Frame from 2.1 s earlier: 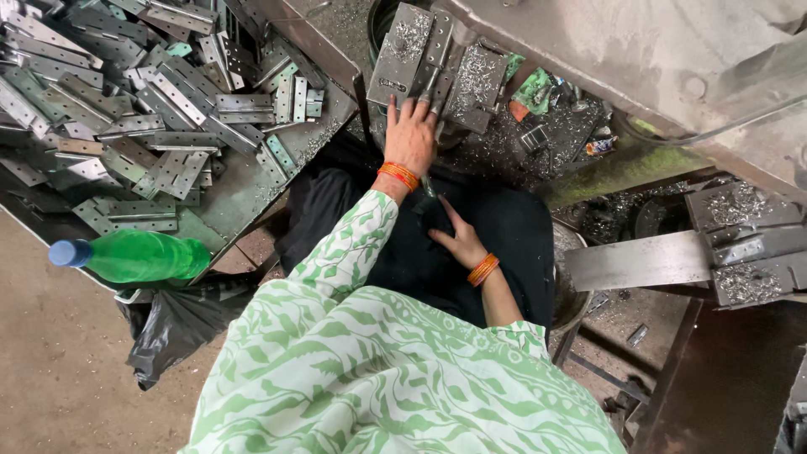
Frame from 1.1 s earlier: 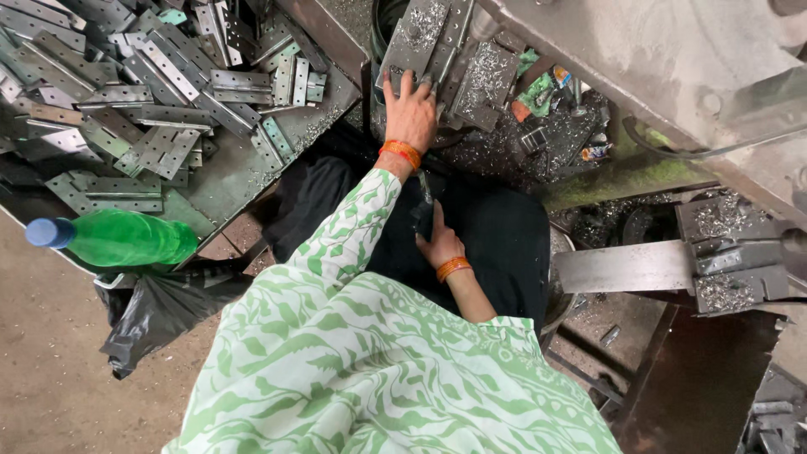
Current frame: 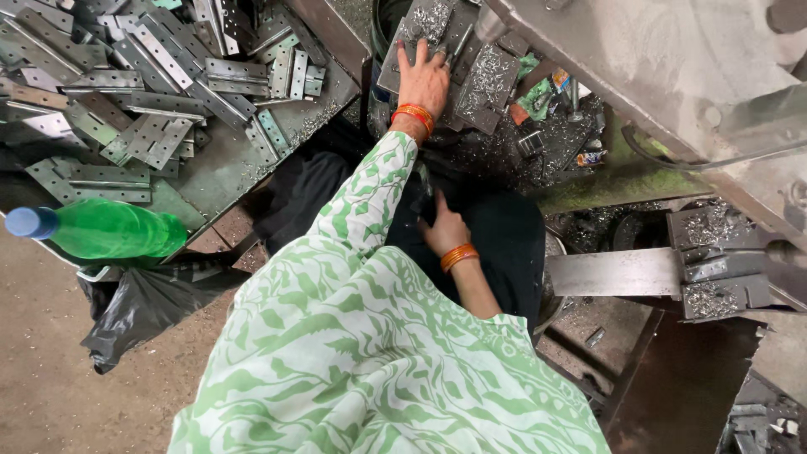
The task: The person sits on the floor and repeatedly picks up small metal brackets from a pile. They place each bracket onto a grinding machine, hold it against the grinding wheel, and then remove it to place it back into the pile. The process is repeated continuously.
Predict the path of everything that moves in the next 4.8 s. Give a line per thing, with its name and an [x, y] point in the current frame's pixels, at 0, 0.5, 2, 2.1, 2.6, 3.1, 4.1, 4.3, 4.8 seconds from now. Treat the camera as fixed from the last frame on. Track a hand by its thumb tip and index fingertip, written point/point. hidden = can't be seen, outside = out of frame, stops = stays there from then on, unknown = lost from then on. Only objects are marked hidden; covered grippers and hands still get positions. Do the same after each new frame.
cloth-wrapped metal lever handle: [427, 207] [427, 192] [434, 193] [441, 204] [439, 211] [437, 188] [423, 208] [421, 201] [409, 213]
perforated steel hinge: [456, 53] [450, 46] [439, 104] [435, 111] [457, 100] [444, 82] [453, 69] [450, 60] [441, 68]
left hand: [436, 82]/[439, 68] [434, 83]/[436, 71] [427, 127]/[431, 114] [429, 124]/[432, 110] [414, 92]/[418, 60] [429, 110]/[428, 99] [433, 84]/[437, 75] [430, 81]/[436, 67] [426, 88]/[432, 73]
right hand: [420, 220]/[440, 189] [420, 212]/[441, 180] [429, 200]/[448, 173] [441, 181]/[462, 154] [473, 122]/[480, 113] [432, 190]/[444, 167] [412, 217]/[434, 188] [411, 215]/[435, 183] [399, 225]/[423, 196]

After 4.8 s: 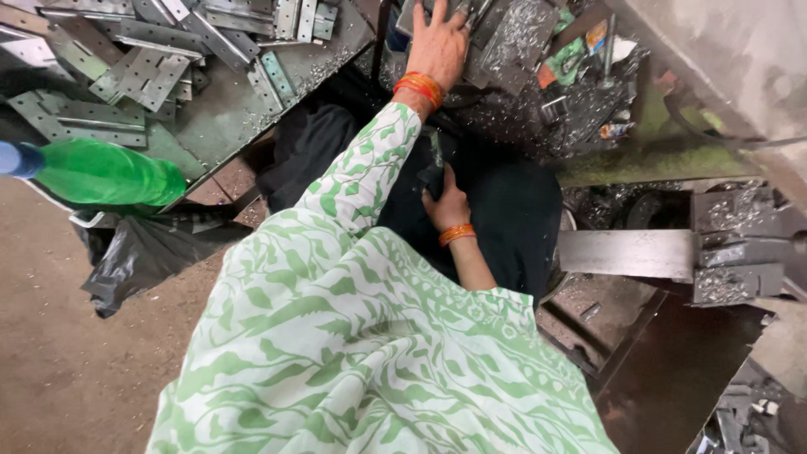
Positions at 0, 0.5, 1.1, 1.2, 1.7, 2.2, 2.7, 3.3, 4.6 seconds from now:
cloth-wrapped metal lever handle: [432, 180] [432, 184] [441, 170] [430, 186] [460, 180] [450, 183] [455, 181] [456, 186] [442, 180]
perforated steel hinge: [474, 18] [480, 6] [479, 7] [477, 5] [404, 22] hidden hidden hidden hidden
perforated steel hinge: [271, 82] [271, 82] [271, 82] [271, 82] [271, 82] [271, 82] [240, 81] [488, 25] [484, 16]
left hand: [456, 41]/[462, 24] [462, 26]/[466, 15] [463, 28]/[467, 17] [461, 28]/[464, 18] [401, 46]/[397, 14] [280, 91]/[258, 66] [245, 90]/[215, 61] [461, 63]/[465, 39] [459, 54]/[460, 35]
right hand: [423, 192]/[447, 162] [425, 193]/[448, 159] [430, 186]/[454, 154] [422, 194]/[447, 162] [448, 201]/[466, 161] [453, 198]/[464, 157] [458, 196]/[468, 155] [454, 202]/[462, 163] [429, 190]/[455, 163]

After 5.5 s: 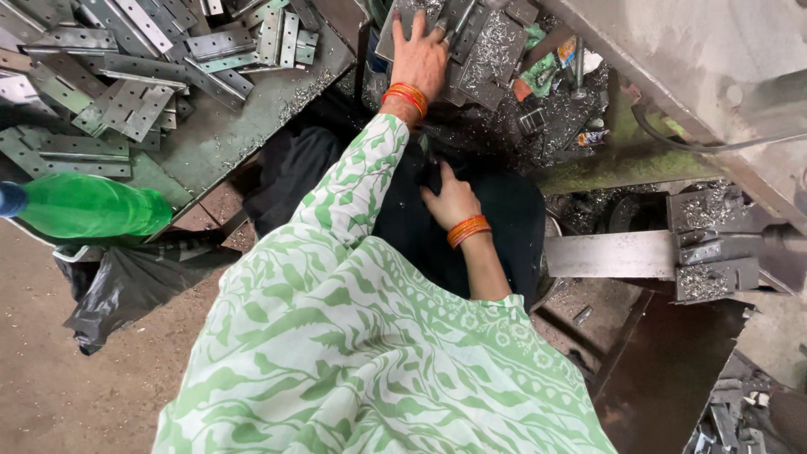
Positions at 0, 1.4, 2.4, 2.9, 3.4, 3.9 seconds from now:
cloth-wrapped metal lever handle: [431, 177] [413, 201] [432, 185] [436, 202] [436, 202] [414, 188]
perforated steel hinge: [459, 30] [460, 21] [440, 88] [460, 109] [440, 59] [432, 47]
left hand: [434, 59]/[440, 43] [440, 43]/[446, 27] [422, 119]/[423, 105] [431, 103]/[432, 86] [427, 85]/[426, 62] [418, 83]/[415, 73]
right hand: [423, 193]/[445, 162] [406, 213]/[429, 184] [423, 193]/[444, 164] [472, 124]/[482, 108] [438, 104]/[439, 78] [406, 201]/[428, 167]

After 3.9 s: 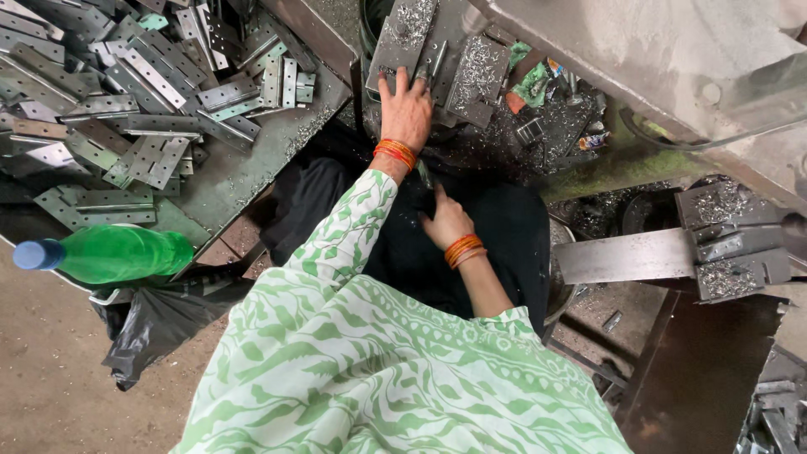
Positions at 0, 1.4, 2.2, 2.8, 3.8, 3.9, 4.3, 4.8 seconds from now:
cloth-wrapped metal lever handle: [427, 202] [420, 215] [418, 222] [460, 215] [428, 224] [435, 217] [459, 237] [468, 188]
perforated steel hinge: [436, 68] [447, 65] [441, 45] [437, 52] [434, 53] [438, 49] hidden hidden
left hand: [425, 102]/[422, 93] [428, 99]/[429, 87] [425, 78]/[426, 65] [425, 74]/[428, 61] [422, 73]/[426, 55] [426, 75]/[427, 62] [511, 171]/[531, 129] [498, 336]/[515, 304]
right hand: [421, 214]/[441, 181] [415, 226]/[435, 190] [413, 234]/[432, 201] [432, 226]/[451, 191] [414, 232]/[435, 199] [418, 227]/[437, 192] [441, 219]/[446, 191] [477, 246]/[479, 229]

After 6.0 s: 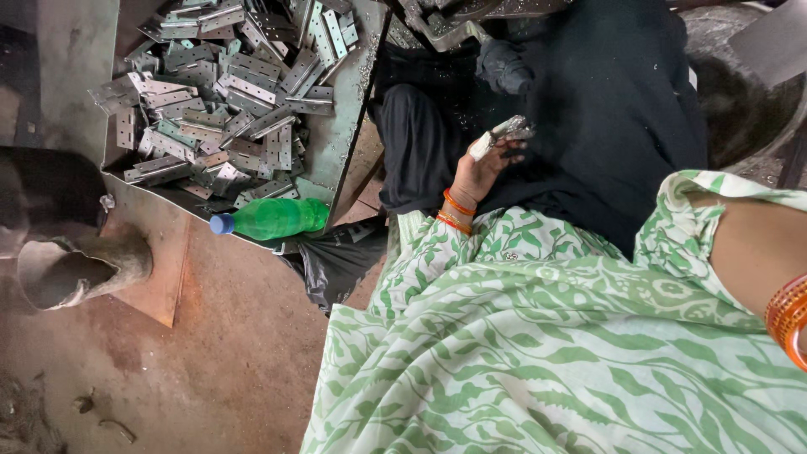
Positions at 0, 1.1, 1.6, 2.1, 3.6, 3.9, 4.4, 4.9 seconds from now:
cloth-wrapped metal lever handle: [503, 67] [503, 67] [503, 67] [503, 67] [503, 67] [503, 67] [472, 40] [483, 35]
left hand: [485, 140]/[510, 136] [542, 95]/[572, 83] [514, 82]/[535, 73] [552, 76]/[564, 65] [390, 118]/[353, 104] [342, 145]/[300, 133] [339, 122]/[313, 105] outside
right hand: [706, 222]/[688, 208] [787, 435]/[693, 387] [538, 71]/[525, 45] [567, 75]/[558, 36] [574, 70]/[566, 37] [573, 64]/[567, 34] [561, 56]/[555, 25] [558, 80]/[562, 44]

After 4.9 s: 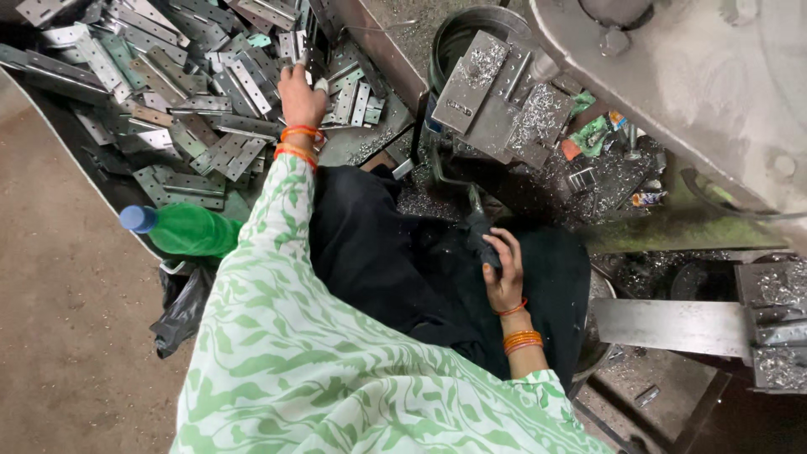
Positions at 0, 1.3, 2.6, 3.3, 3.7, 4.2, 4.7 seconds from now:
cloth-wrapped metal lever handle: [483, 240] [480, 246] [462, 234] [460, 239] [459, 244] [458, 249] [459, 242]
perforated steel hinge: [303, 50] [471, 115] [492, 84] [496, 85] [501, 80] [502, 90] [499, 74]
left hand: [319, 82]/[301, 57] [447, 97]/[442, 75] [470, 141]/[467, 133] [472, 129]/[470, 123] [470, 134]/[471, 124] [482, 124]/[480, 118] [480, 113]/[479, 105]
right hand: [483, 262]/[487, 237] [480, 268]/[483, 241] [458, 245]/[480, 210] [455, 250]/[474, 215] [450, 255]/[473, 220] [448, 261]/[469, 230] [453, 253]/[474, 221]

